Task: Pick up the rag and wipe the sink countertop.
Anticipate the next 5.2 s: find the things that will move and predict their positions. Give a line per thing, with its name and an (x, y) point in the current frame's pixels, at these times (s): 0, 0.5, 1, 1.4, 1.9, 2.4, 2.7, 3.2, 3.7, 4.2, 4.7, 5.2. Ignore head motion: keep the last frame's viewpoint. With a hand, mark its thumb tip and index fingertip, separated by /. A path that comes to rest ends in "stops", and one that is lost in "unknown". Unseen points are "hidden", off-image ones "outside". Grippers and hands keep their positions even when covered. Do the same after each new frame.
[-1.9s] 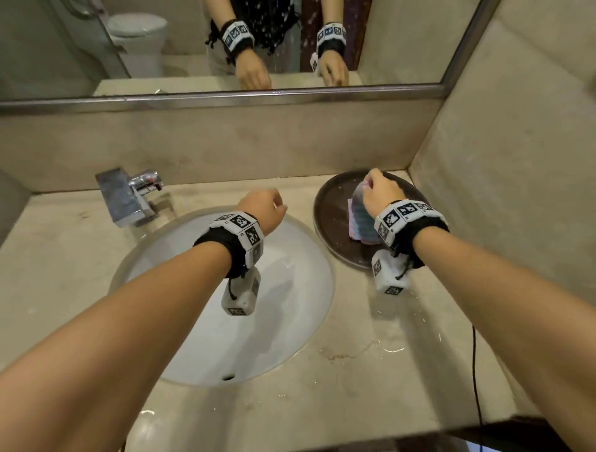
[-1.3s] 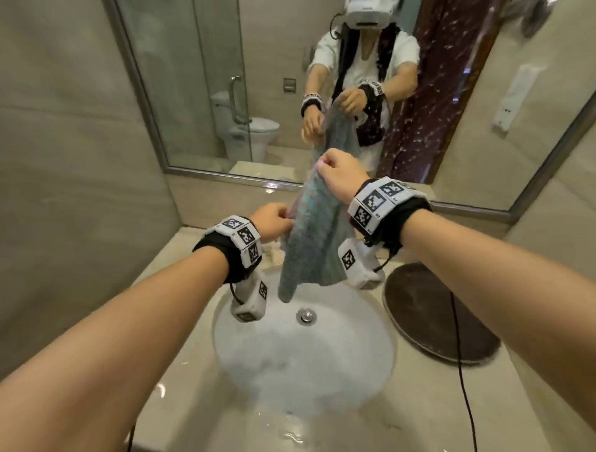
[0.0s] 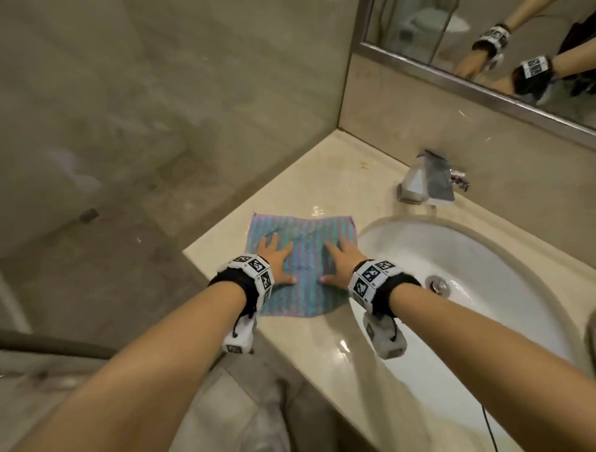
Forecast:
blue and pink striped rag: (302, 264) (325, 218) (346, 173) (353, 162) (351, 162) (318, 200) (291, 233) (274, 269) (283, 288) (331, 338) outside outside
left hand: (295, 280)/(290, 240) (318, 229)/(317, 195) (339, 183)/(339, 156) (345, 169)/(349, 144) (337, 175)/(342, 151) (302, 218)/(304, 190) (277, 255)/(276, 224) (263, 298)/(255, 261) (275, 312)/(264, 269) (329, 361)/(324, 308) outside/(495, 439) outside
right hand: (319, 279)/(328, 240) (341, 230)/(356, 202) (359, 177)/(376, 166) (362, 170)/(381, 159) (360, 177)/(379, 165) (334, 215)/(350, 196) (312, 246)/(325, 222) (299, 287)/(308, 256) (311, 316)/(317, 282) (368, 383)/(375, 342) outside outside

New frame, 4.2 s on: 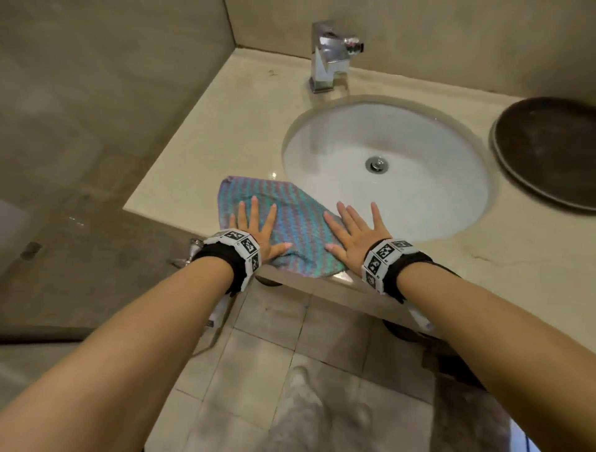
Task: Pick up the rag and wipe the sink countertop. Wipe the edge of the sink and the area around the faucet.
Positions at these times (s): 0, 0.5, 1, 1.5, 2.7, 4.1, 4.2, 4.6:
blue and pink striped rag: (287, 224) (455, 273) (549, 253) (547, 240) (560, 261) (441, 86) (439, 91) (421, 89)
left hand: (291, 242)/(273, 205) (453, 289)/(436, 241) (550, 272)/(536, 227) (545, 237)/(539, 196) (526, 287)/(531, 233) (415, 84)/(413, 81) (414, 98)/(413, 92) (410, 102)/(409, 87)
right hand: (327, 242)/(325, 212) (498, 289)/(499, 252) (579, 270)/outside (572, 238)/outside (565, 278)/outside (470, 91)/(479, 88) (460, 103)/(473, 94) (426, 107)/(436, 90)

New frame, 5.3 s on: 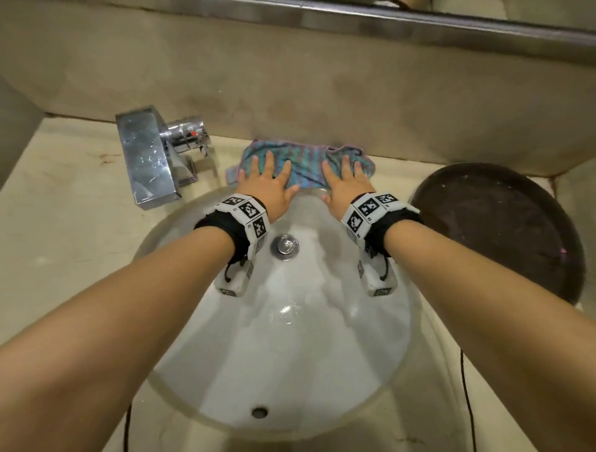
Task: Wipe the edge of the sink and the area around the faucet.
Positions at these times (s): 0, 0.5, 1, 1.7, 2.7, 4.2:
blue and pink striped rag: (304, 162) (358, 171) (356, 186) (369, 178) (375, 179) (575, 171)
left hand: (298, 183)/(287, 159) (350, 201)/(347, 166) (336, 223)/(349, 187) (347, 207)/(361, 177) (338, 195)/(356, 186) (428, 195)/(417, 186)
right hand: (319, 193)/(325, 159) (350, 209)/(383, 165) (376, 231)/(384, 204) (371, 212)/(401, 174) (397, 211)/(404, 206) (565, 190)/(594, 167)

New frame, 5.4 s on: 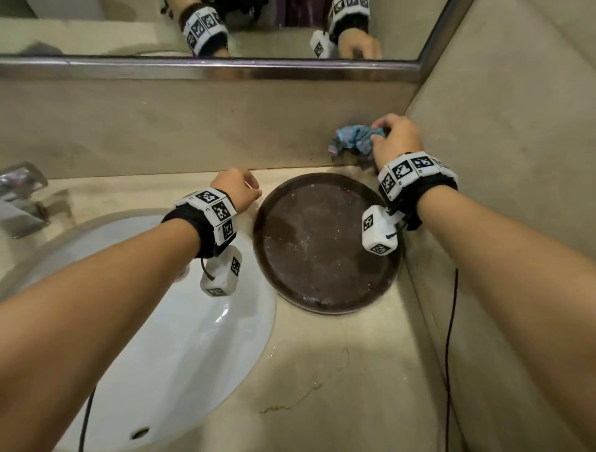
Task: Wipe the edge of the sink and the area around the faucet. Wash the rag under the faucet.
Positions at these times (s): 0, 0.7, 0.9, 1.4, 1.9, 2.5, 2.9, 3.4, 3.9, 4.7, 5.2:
blue and pink striped rag: (356, 141) (383, 288) (375, 282) (380, 271) (377, 362) (255, 387) (115, 441) outside outside outside outside
left hand: (261, 189)/(258, 190) (267, 260)/(255, 278) (269, 261)/(264, 276) (277, 251)/(267, 267) (273, 275)/(266, 292) (165, 360)/(173, 368) outside outside outside outside (25, 282)/(35, 276)
right hand: (378, 133)/(371, 128) (373, 318)/(394, 301) (372, 302)/(379, 296) (385, 310)/(391, 300) (372, 366)/(382, 319) (258, 422)/(251, 364) (100, 435)/(118, 427) outside (2, 333)/outside (0, 284)/outside (56, 279)/(67, 267)

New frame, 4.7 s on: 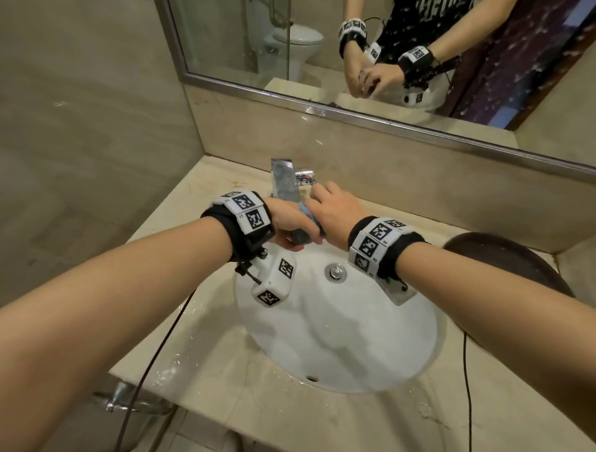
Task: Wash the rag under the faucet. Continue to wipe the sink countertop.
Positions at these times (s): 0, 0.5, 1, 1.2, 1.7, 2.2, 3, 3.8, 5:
blue and pink striped rag: (304, 224) (302, 226) (299, 228) (267, 238) (181, 252) (183, 283) (212, 227) (231, 177) (160, 294)
left hand: (317, 245)/(322, 233) (314, 236)/(309, 235) (294, 247)/(290, 219) (256, 252)/(254, 239) (172, 259)/(168, 253) (125, 284)/(130, 274) (198, 235)/(203, 215) (219, 183)/(220, 167) (138, 314)/(141, 284)
right hand: (317, 231)/(309, 209) (328, 242)/(326, 237) (296, 248)/(299, 227) (274, 249)/(276, 241) (210, 244)/(212, 241) (206, 255)/(220, 244) (224, 240)/(227, 219) (240, 188)/(241, 172) (175, 312)/(174, 284)

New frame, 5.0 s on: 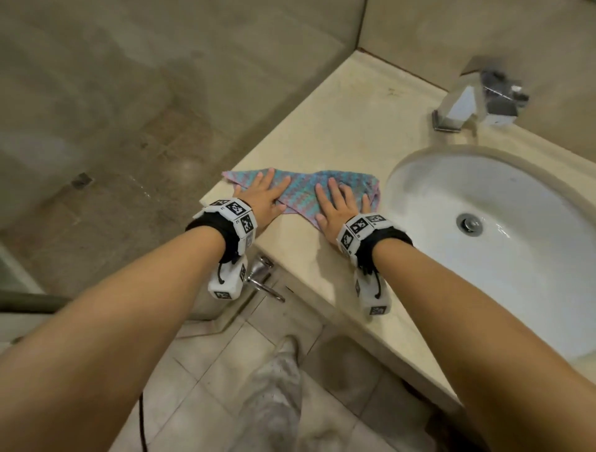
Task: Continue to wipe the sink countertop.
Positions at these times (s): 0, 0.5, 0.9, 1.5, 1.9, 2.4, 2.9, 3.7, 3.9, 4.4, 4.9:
blue and pink striped rag: (305, 190) (333, 262) (443, 325) outside outside outside outside (571, 405) (495, 367) (386, 275) (402, 225)
left hand: (284, 205)/(287, 176) (311, 275)/(312, 240) (419, 332)/(425, 293) outside outside outside outside (539, 418)/(558, 382) (469, 381)/(480, 343) (373, 284)/(378, 251) (384, 209)/(389, 202)
right hand: (319, 212)/(319, 184) (349, 291)/(346, 255) (458, 363)/(459, 321) outside outside outside outside (575, 434)/(593, 398) (506, 397)/(517, 359) (401, 310)/(408, 273) (414, 231)/(414, 228)

